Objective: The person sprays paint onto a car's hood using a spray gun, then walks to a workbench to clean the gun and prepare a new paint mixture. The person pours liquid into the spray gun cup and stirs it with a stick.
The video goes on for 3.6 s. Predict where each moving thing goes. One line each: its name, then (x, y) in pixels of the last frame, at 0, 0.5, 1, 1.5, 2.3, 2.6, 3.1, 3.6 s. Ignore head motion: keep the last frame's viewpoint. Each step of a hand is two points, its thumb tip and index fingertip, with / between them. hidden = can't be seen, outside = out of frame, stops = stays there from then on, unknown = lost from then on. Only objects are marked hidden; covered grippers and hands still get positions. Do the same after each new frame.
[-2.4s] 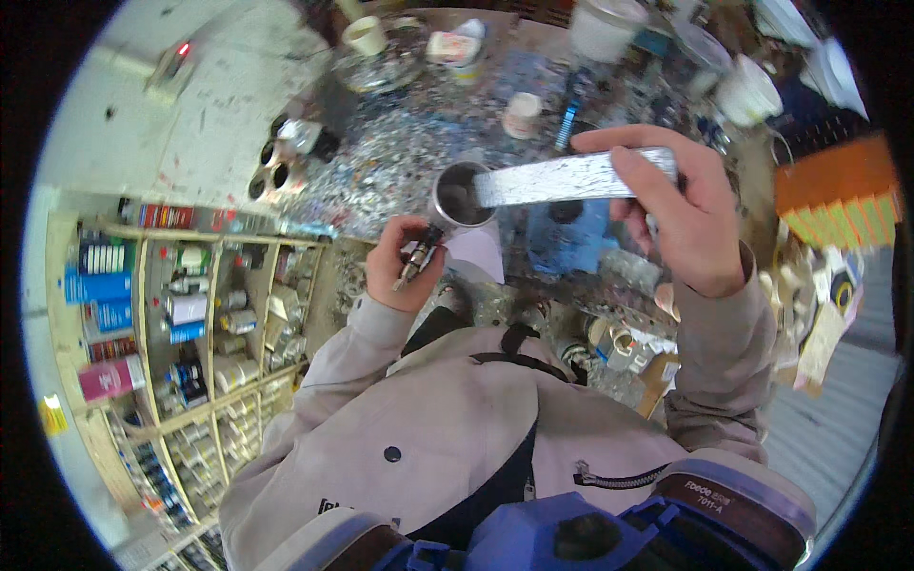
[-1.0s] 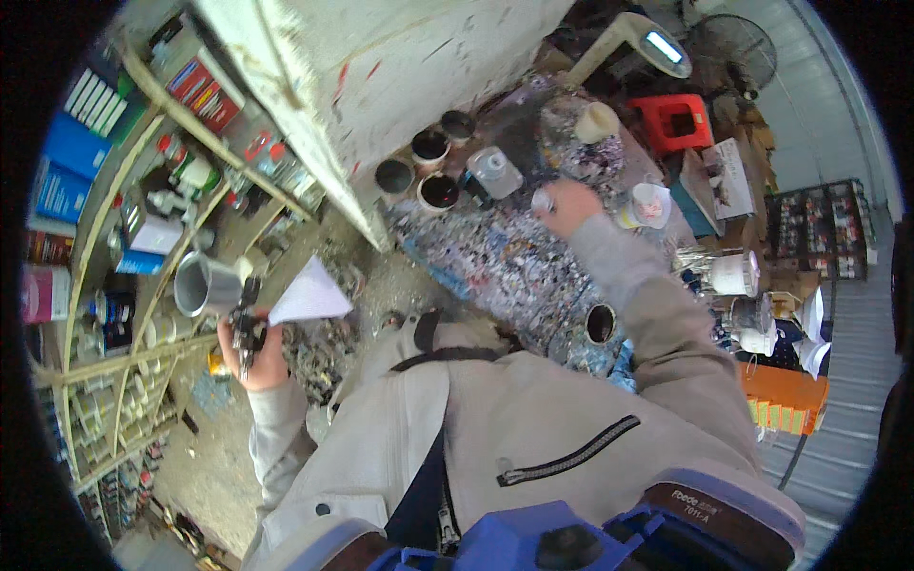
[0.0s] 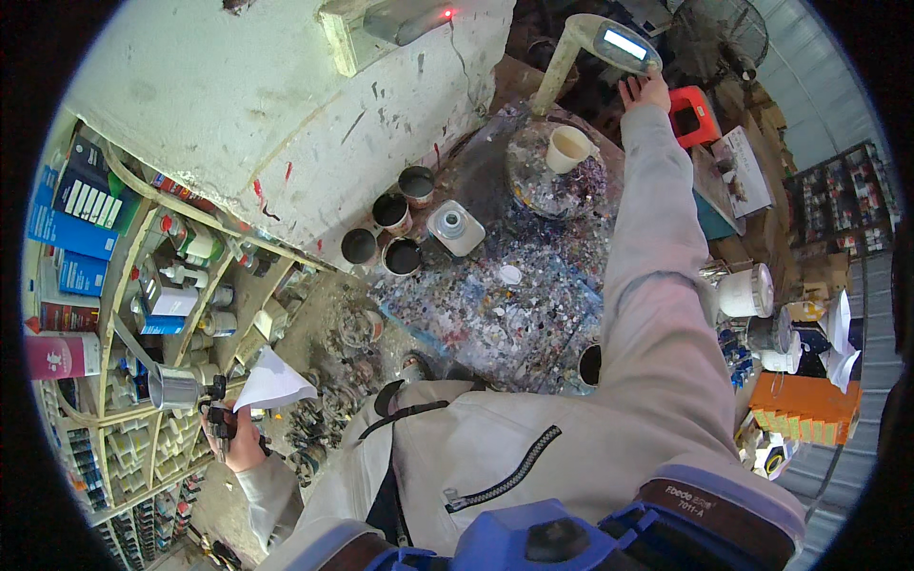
spray gun with metal cup: (203, 400) (205, 368) (211, 355) (223, 354) stops
flat metal stirring stick: (134, 345) (141, 307) (147, 292) (160, 293) (150, 297) stops
white paper cone strainer: (273, 381) (279, 349) (285, 345) stops
rectangular metal can: (456, 228) (456, 228) (461, 227) (624, 140) (607, 135) stops
left hand: (243, 409)/(220, 401) (248, 376)/(220, 364) (252, 368)/(224, 355) stops
right hand: (646, 63)/(645, 69) (466, 238)/(501, 192) (455, 249)/(482, 213) (613, 162)/(644, 122) (613, 154)/(620, 108) stops

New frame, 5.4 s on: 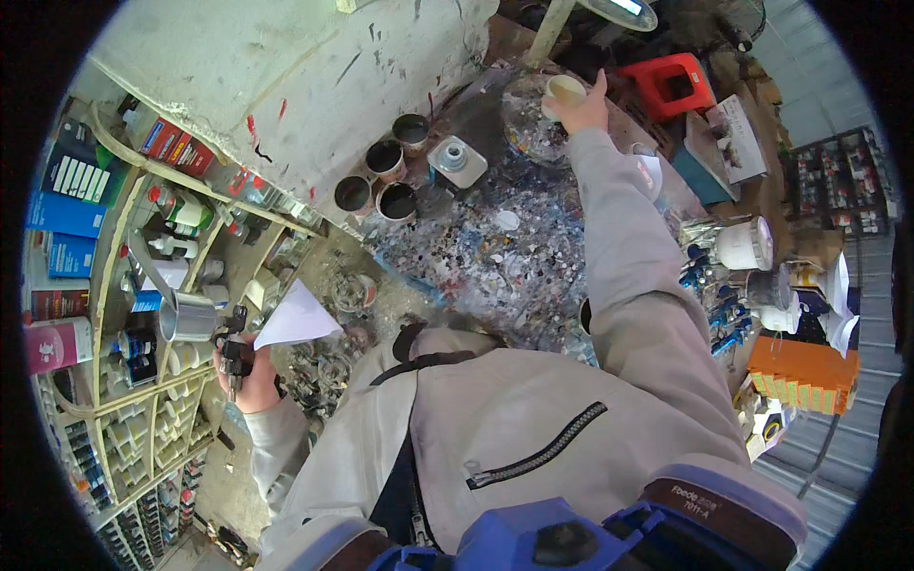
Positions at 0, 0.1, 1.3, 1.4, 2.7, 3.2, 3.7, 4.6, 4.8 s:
spray gun with metal cup: (219, 331) (220, 331) (345, 287) (351, 286) (314, 293) stops
flat metal stirring stick: hidden hidden (418, 250) (425, 249) (470, 252) (474, 248) (465, 240) (466, 242) (478, 247)
white paper cone strainer: (297, 317) (301, 318) (368, 310) (368, 309) (346, 318) (348, 322) stops
cream plastic mixing cup: (563, 96) (565, 93) hidden hidden (435, 266) stops
left hand: (261, 342)/(238, 337) (260, 342)/(238, 337) (339, 306)/(330, 281) (341, 305)/(334, 282) (315, 316)/(302, 301) (317, 319)/(304, 304) stops
right hand: (551, 97)/(607, 72) (544, 98)/(600, 70) (417, 254)/(417, 248) (429, 244)/(430, 247) (466, 255)/(468, 243) (471, 251)/(474, 240) (467, 252)/(470, 238) (472, 248)/(477, 235) (477, 246)/(486, 236)

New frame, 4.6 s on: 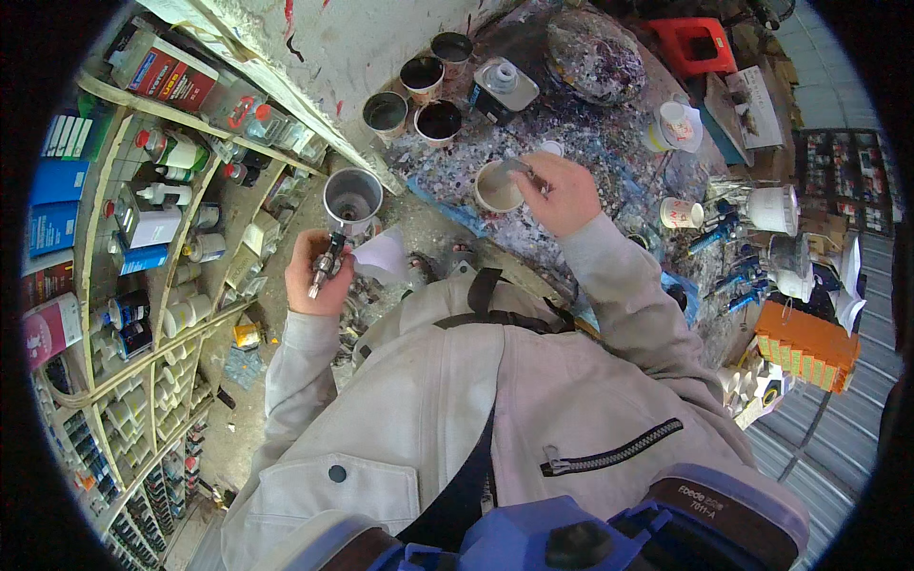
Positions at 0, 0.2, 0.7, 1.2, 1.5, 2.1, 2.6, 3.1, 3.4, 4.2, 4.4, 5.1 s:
spray gun with metal cup: (341, 230) (338, 230) (344, 221) (347, 191) (359, 224) (376, 254) (380, 264) (441, 268) (472, 324) (588, 475) (593, 491) (596, 435)
flat metal stirring stick: (511, 170) (522, 175) (523, 161) (523, 163) (523, 163) (523, 163) (549, 161) (599, 306) (598, 451) outside (537, 556) (591, 491)
white paper cone strainer: (380, 253) (383, 257) (403, 249) (428, 229) (483, 122) (410, 192) (427, 214) (509, 250) (529, 305) (635, 467) (639, 489) (651, 419)
cream plastic mixing cup: (500, 187) (500, 187) (500, 187) (500, 187) (500, 187) (500, 187) (500, 187) (563, 200) (625, 321) (616, 559) (545, 542) (598, 476)
left hand: (346, 257)/(331, 238) (345, 255)/(330, 236) (364, 249)/(345, 229) (387, 229)/(355, 214) (375, 236)/(350, 225) (394, 250)/(375, 233) (401, 266)/(388, 246) (458, 281)/(446, 262) (497, 332)/(499, 310) (573, 483)/(586, 473) (579, 498)/(595, 487) (580, 446)/(595, 431)
right hand: (523, 175)/(527, 162) (527, 173)/(534, 164) (534, 164)/(546, 148) (465, 243)/(462, 217) (504, 147)/(508, 150) (556, 153)/(567, 144) (548, 165)/(548, 155) (583, 271)/(593, 251) (598, 413)/(609, 411) (589, 567)/outside (532, 559)/(535, 558) (591, 491)/(586, 490)

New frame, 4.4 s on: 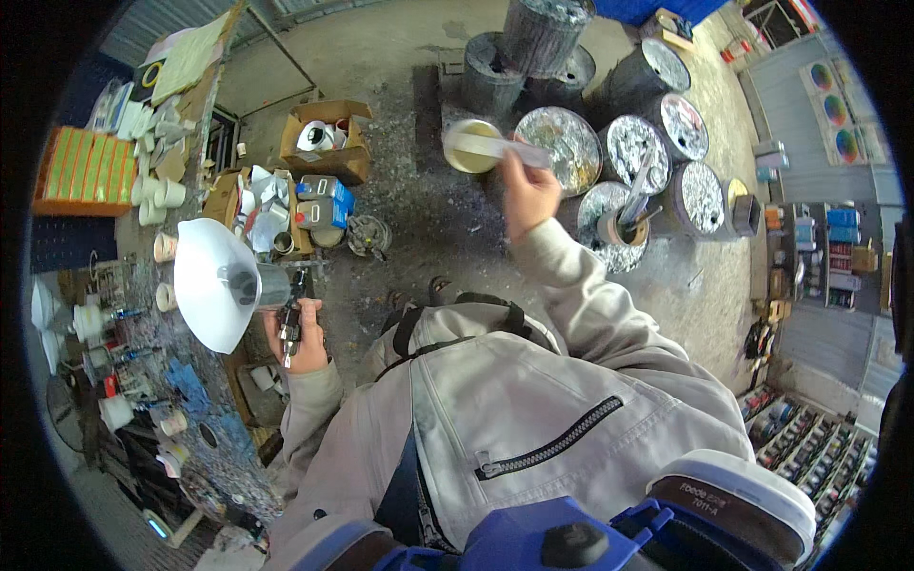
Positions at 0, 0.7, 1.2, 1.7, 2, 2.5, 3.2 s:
spray gun with metal cup: (284, 300) (256, 383) (243, 405) (218, 281) (244, 249) (258, 284) (289, 266)
flat metal stirring stick: (497, 147) (389, 112) (503, 147) (624, 204) (642, 253) (643, 242) hidden
white paper cone strainer: (217, 284) (200, 400) (189, 430) (136, 273) (149, 222) (180, 268) (310, 202)
cream plastic mixing cup: (473, 146) (371, 119) hidden hidden hidden hidden hidden
left hand: (306, 304)/(284, 290) (274, 383)/(256, 385) (258, 397)/(253, 400) (242, 285)/(241, 287) (270, 256)/(270, 258) (280, 292)/(268, 288) (297, 269)/(281, 263)
right hand: (507, 154)/(509, 140) (388, 112)/(399, 111) (379, 110)/(383, 119) (636, 232)/(630, 232) (657, 265)/(652, 271) (654, 246)/(646, 257) (263, 171)/(278, 166)

